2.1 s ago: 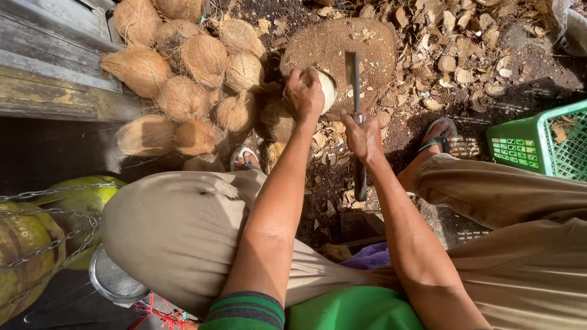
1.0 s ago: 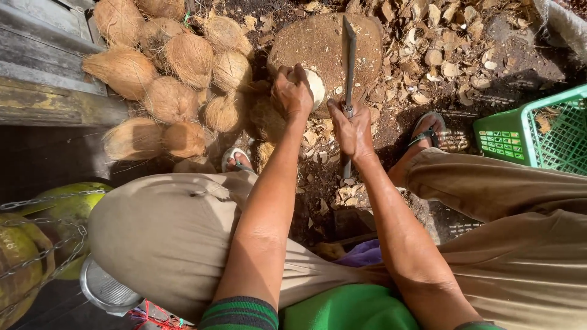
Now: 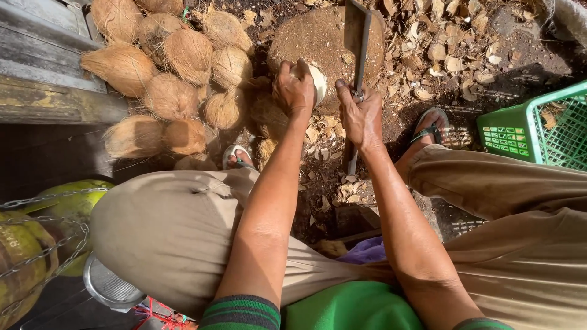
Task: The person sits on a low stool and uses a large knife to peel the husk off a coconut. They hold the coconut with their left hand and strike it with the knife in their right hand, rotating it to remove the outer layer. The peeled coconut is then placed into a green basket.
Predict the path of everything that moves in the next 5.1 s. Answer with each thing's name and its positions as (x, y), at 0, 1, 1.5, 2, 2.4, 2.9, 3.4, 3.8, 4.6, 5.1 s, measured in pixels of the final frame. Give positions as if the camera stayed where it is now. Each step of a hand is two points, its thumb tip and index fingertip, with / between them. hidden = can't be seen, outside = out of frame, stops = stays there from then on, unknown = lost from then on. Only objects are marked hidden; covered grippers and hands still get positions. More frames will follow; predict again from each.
white peeled coconut: (309, 84) (296, 91) (297, 91) (302, 89) (299, 90) (299, 90) (298, 91) (298, 91) (298, 82) (299, 89)
large cleaver knife: (361, 64) (327, 103) (351, 77) (337, 77) (327, 100) (326, 98) (327, 102) (351, 80) (336, 91) (330, 87)
left hand: (301, 63)/(301, 69) (286, 68)/(272, 75) (289, 65)/(287, 79) (290, 68)/(288, 78) (287, 61)/(288, 76) (293, 64)/(293, 73) (294, 64)/(293, 70) (284, 64)/(287, 72) (280, 64)/(281, 74) (285, 64)/(286, 72)
right hand: (338, 87)/(340, 91) (318, 122)/(323, 128) (335, 96)/(333, 101) (324, 103)/(327, 107) (318, 115)/(329, 132) (322, 112)/(320, 125) (317, 121)/(320, 132) (331, 92)/(328, 105) (324, 109)/(326, 126) (316, 105)/(321, 125)

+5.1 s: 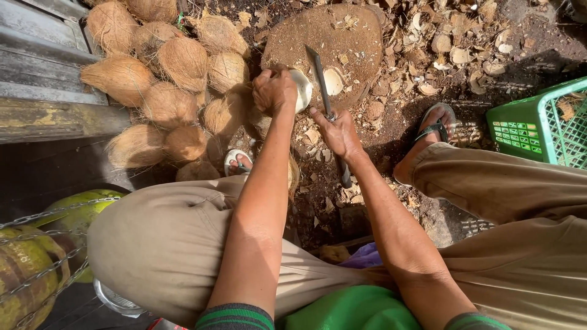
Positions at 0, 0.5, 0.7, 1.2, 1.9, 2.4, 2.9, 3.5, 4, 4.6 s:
large cleaver knife: (324, 90) (324, 99) (323, 99) (328, 88) (320, 92) (323, 93) (330, 83) (335, 69) (340, 69) (320, 94)
left hand: (278, 66)/(280, 73) (280, 62)/(284, 76) (284, 61)/(285, 75) (289, 58)/(279, 68) (280, 63)/(280, 72) (280, 61)/(282, 71) (269, 63)/(277, 74) (278, 64)/(281, 68) (275, 67)/(278, 71) (275, 71)/(277, 72)
right hand: (310, 109)/(317, 129) (313, 117)/(324, 134) (311, 121)/(323, 126) (324, 112)/(325, 98) (316, 119)/(319, 111) (318, 119)/(321, 113) (325, 108)/(326, 107) (321, 99)/(322, 101) (322, 95)/(324, 114) (312, 117)/(317, 133)

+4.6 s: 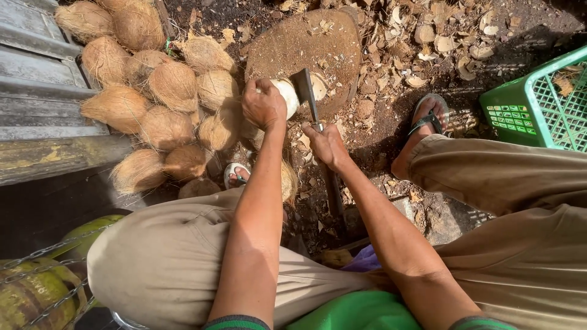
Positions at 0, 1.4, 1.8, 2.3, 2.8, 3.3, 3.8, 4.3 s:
large cleaver knife: (311, 103) (318, 87) (306, 97) (332, 64) (319, 89) (318, 85) (306, 84) (309, 95)
left hand: (265, 86)/(267, 87) (269, 77)/(264, 84) (271, 76)/(263, 84) (271, 77)/(269, 84) (268, 75)/(266, 86) (263, 73)/(271, 88) (263, 76)/(268, 79) (270, 73)/(268, 91)
right hand: (305, 126)/(312, 141) (308, 110)/(310, 120) (303, 123)/(310, 132) (310, 92)/(324, 110) (312, 114)/(319, 122) (312, 112)/(315, 111) (307, 116)/(315, 115) (305, 119)/(316, 126)

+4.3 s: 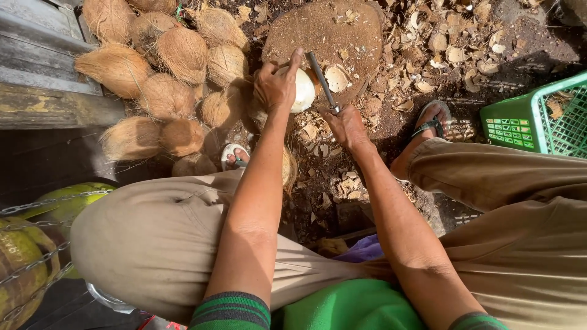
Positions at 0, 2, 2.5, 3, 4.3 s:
white peeled coconut: (297, 90) hidden (60, 71) (95, 64) (230, 99)
large cleaver knife: (325, 87) (320, 85) (277, 80) (199, 132) (284, 54)
right hand: (318, 110)/(326, 119) (299, 85)/(305, 94) (275, 120)/(287, 126) (245, 177)/(253, 154) (266, 124)/(278, 78)

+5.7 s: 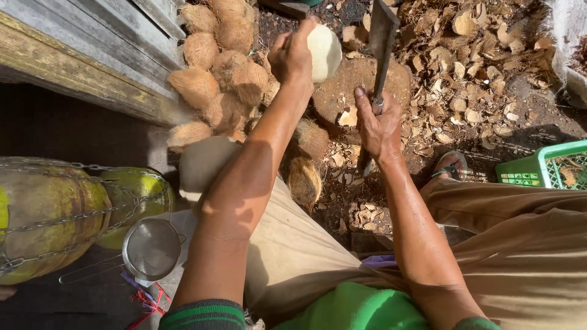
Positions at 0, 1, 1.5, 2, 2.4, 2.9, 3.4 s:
white peeled coconut: (317, 53) (303, 57) (298, 48) (296, 64) (314, 59) (348, 93) (322, 94)
large cleaver knife: (382, 60) (373, 69) (368, 67) (366, 75) (383, 67) (388, 73) (389, 64)
left hand: (311, 30)/(303, 46) (284, 15)/(288, 20) (280, 22)/(281, 37) (279, 26)/(282, 44) (308, 31)/(302, 39) (311, 49)/(332, 60) (316, 64)/(322, 64)
right hand: (360, 104)/(362, 121) (359, 102)/(359, 115) (350, 104)/(353, 109) (345, 104)/(346, 107) (361, 96)/(363, 115) (380, 101)/(363, 85) (359, 96)/(363, 80)

